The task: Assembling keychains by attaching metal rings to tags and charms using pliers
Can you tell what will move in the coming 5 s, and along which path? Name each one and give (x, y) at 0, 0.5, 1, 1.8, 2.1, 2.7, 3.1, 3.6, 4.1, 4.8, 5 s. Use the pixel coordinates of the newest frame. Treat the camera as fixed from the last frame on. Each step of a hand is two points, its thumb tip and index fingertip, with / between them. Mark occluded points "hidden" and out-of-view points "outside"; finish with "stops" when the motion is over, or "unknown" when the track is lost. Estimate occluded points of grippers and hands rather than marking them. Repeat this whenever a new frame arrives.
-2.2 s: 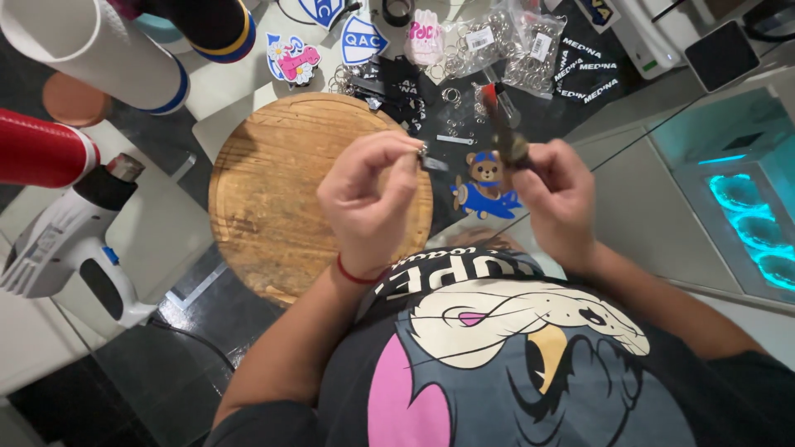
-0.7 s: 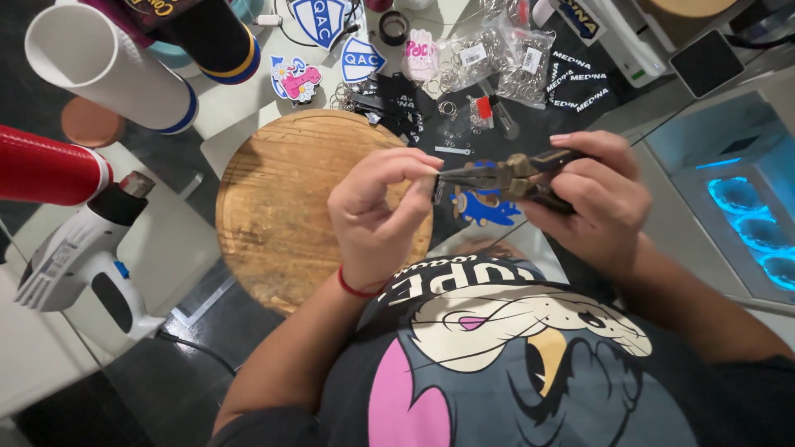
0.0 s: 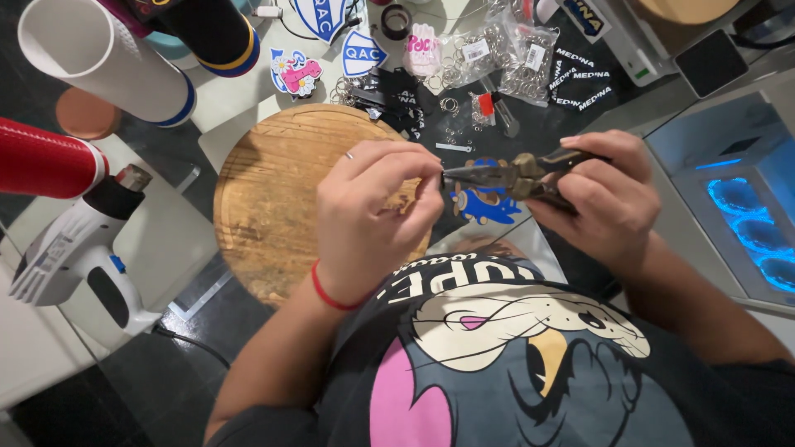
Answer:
needle-nose pliers: (527, 178) (523, 181) (532, 181) (523, 191) (511, 178) (515, 167) (430, 189) (351, 186) stops
black MEDINA tag with key ring: (442, 181) (441, 182) (443, 183) (445, 185) (441, 164) (401, 114) stops
left hand: (430, 177)/(437, 174) (433, 178)/(438, 178) (440, 177)/(446, 177) (435, 169)/(440, 181) (435, 154)/(438, 153) (383, 89)/(373, 88) (340, 144)/(335, 135) (344, 209)/(345, 201) (353, 215)/(357, 208) (357, 214)/(357, 210) (361, 217)/(357, 206)
right hand: (516, 194)/(563, 196) (516, 197)/(555, 200) (524, 198)/(567, 199) (520, 205)/(554, 222) (512, 195)/(532, 202) (508, 174)/(518, 184) (435, 208)/(443, 204) (367, 218)/(367, 195) (515, 170)/(523, 156) (508, 145)/(525, 118) (509, 143)/(525, 118)

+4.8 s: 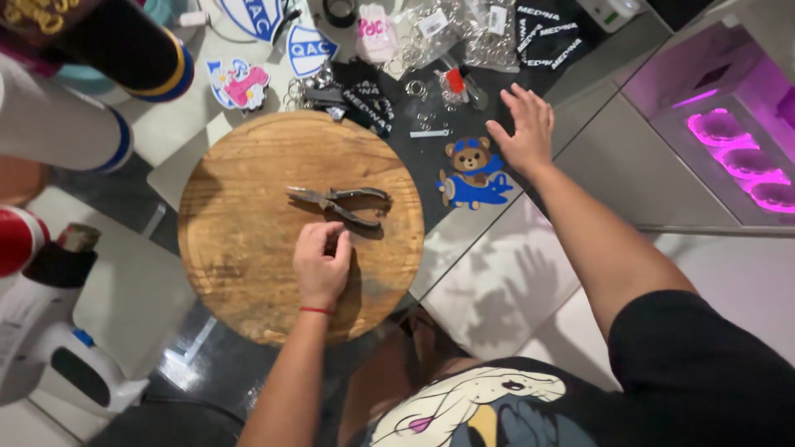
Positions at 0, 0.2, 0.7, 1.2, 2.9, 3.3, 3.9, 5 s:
small metal jump ring: hidden hidden hidden hidden hidden hidden (390, 145) (374, 147)
left hand: (343, 233)/(342, 228) (348, 235)/(341, 223) (341, 235)/(340, 226) (339, 238)/(344, 237) (392, 103)/(401, 106) (401, 99)/(404, 101) (386, 150)/(384, 154) (364, 156)/(370, 147)
right hand: (490, 124)/(502, 92) (490, 122)/(503, 91) (488, 121)/(501, 93) (497, 124)/(501, 105) (429, 45)/(442, 53) unknown

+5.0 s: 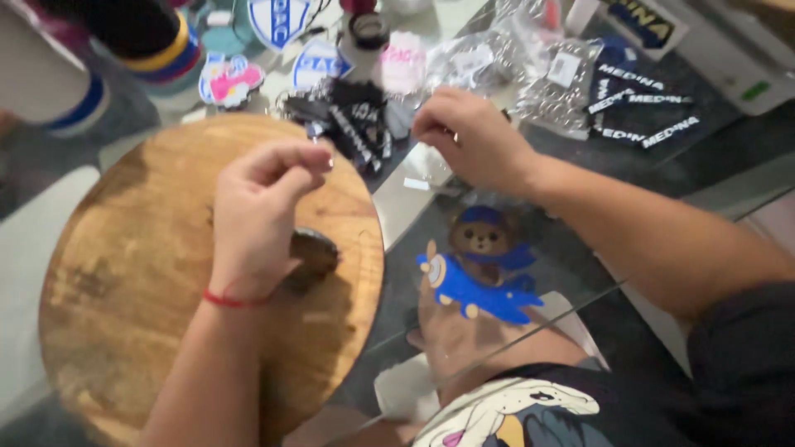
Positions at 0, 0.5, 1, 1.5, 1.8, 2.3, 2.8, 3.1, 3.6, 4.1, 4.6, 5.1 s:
metal key ring with chain: (452, 137) (431, 144) (408, 152) (385, 160) (384, 162) (382, 177) (355, 176) (351, 173) (363, 164) (366, 163) stops
small metal jump ring: (330, 161) (329, 148) (352, 165) (355, 163) (353, 167) (345, 166) (337, 165) (333, 171) (347, 162) (350, 163) hidden hidden
left hand: (312, 170)/(323, 158) (324, 161)/(327, 155) (350, 173)/(341, 161) (350, 161)/(343, 163) (347, 165)/(347, 162) (339, 167)/(346, 147) (346, 172)/(344, 146) (333, 179)/(345, 150) (340, 170)/(340, 156) (354, 170)/(355, 166) (338, 173)/(339, 179) (360, 182)/(360, 185)
right hand: (426, 130)/(421, 135) (429, 130)/(424, 130) (443, 127)/(434, 120) (378, 160)/(372, 143) (381, 169)/(374, 154) (378, 173)/(375, 153) (356, 195)/(344, 180) (358, 189)/(350, 179) (365, 167)/(377, 148) (363, 166)/(389, 154) (390, 168)/(396, 164) (359, 179)/(357, 173)

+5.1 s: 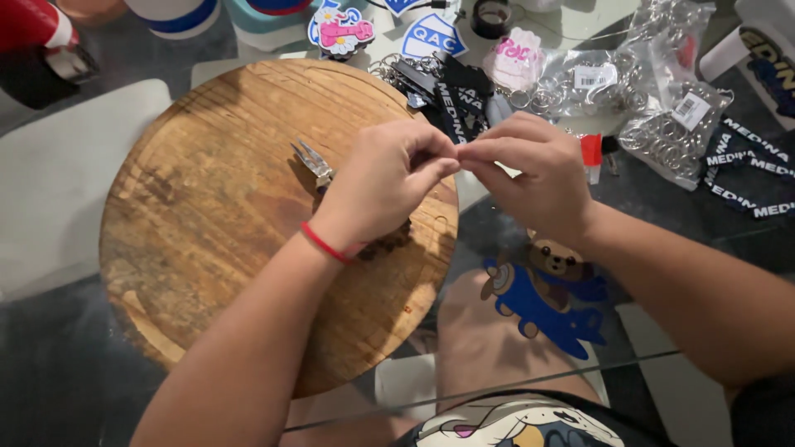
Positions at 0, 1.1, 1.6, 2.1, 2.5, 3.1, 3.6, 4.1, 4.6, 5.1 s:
left hand: (456, 164)/(455, 168) (464, 156)/(463, 159) (454, 145)/(462, 129) (460, 149)/(456, 133) (459, 150)/(457, 141) (463, 158)/(466, 147) (460, 158)/(461, 167) (451, 159)/(457, 165) (436, 154)/(444, 159) (436, 156)/(446, 162)
right hand: (458, 161)/(458, 154) (468, 145)/(471, 153) (468, 148)/(467, 150) (467, 151)/(470, 151) (468, 143)/(474, 150) (469, 138)/(476, 143) (472, 140)/(473, 148) (491, 157)/(493, 138) (720, 161)/(712, 137) (718, 171)/(700, 154)

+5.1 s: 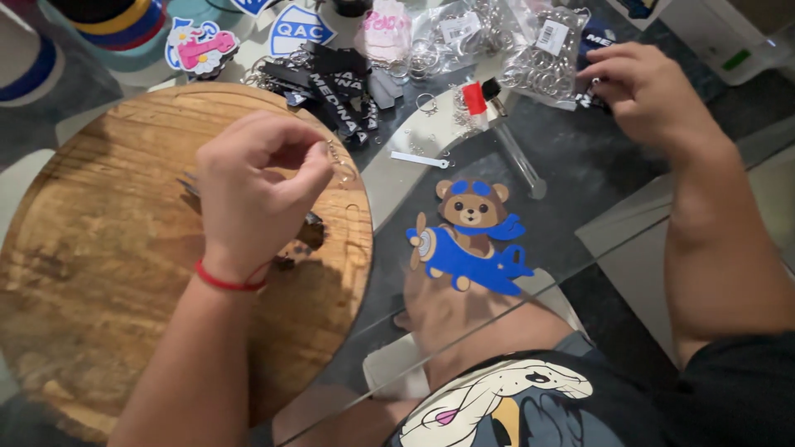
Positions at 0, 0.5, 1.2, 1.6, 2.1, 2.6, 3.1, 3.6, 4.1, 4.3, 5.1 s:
needle-nose pliers: (273, 230) (273, 230) (273, 230) (273, 230) (273, 230) (273, 230) (273, 230) (242, 203) (421, 72) (407, 109) (423, 107)
black MEDINA tag: hidden (594, 95) (427, 61) (441, 68) (419, 110) (421, 105) (278, 128) (174, 98) (281, 141) (317, 164) (313, 158)
metal key ring with chain: (338, 161) (334, 153) (344, 163) (357, 160) hidden hidden hidden (156, 119) (265, 136) (308, 168) (306, 159)
small metal jump ring: (330, 145) (323, 143) (334, 144) (350, 145) (366, 155) (368, 149) (257, 114) (129, 74) (260, 114) (294, 133) (310, 142)
left hand: (314, 153)/(324, 157) (314, 149)/(319, 158) (323, 148)/(327, 152) (342, 152)/(343, 162) (347, 156)/(356, 165) (354, 155)/(357, 161) (257, 118)/(261, 126) (125, 81)/(136, 89) (242, 118)/(248, 124) (279, 135)/(284, 143) (294, 150)/(296, 158)
right hand: (600, 87)/(580, 76) (607, 102)/(593, 93) (432, 59)/(430, 49) (424, 98)/(419, 84) (392, 133)/(398, 124) (393, 123)/(401, 124) (360, 159)/(354, 179) (256, 230)/(276, 212) (428, 94)/(440, 111) (413, 126)/(445, 108) (426, 117)/(463, 102)

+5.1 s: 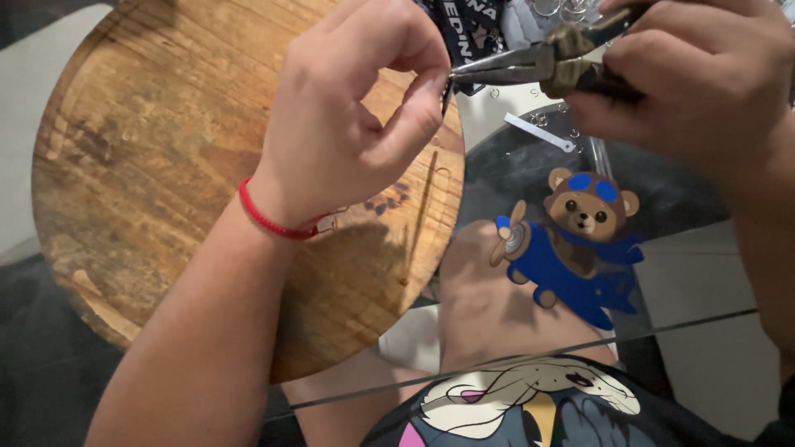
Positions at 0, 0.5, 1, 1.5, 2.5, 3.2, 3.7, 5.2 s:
needle-nose pliers: (566, 62) (558, 65) (553, 74) outside (460, 141) (361, 165) stops
black MEDINA tag: (446, 97) (463, 98) (456, 99) (406, 46) hidden hidden hidden hidden
metal key ring with chain: (439, 97) (444, 88) (441, 81) hidden hidden hidden hidden hidden
small metal jump ring: (450, 75) (448, 58) (443, 46) hidden hidden hidden hidden hidden
metal key ring with chain: (572, 57) (572, 57) (572, 57) (572, 57) (572, 57) (572, 57) (563, 59) (557, 33)
left hand: (423, 80)/(427, 91) (425, 66)/(431, 76) (411, 54)/(423, 65) (379, 3)/(384, 13) outside (486, 87)/(492, 80) (471, 77)/(480, 81) (563, 30)/outside
right hand: (565, 76)/(626, 69) (552, 92)/(613, 85) (541, 101)/(601, 102) (624, 17)/(654, 42) (448, 176)/(485, 146) (583, 42)/(582, 39) (553, 74)/(576, 46) (555, 30)/(552, 18)

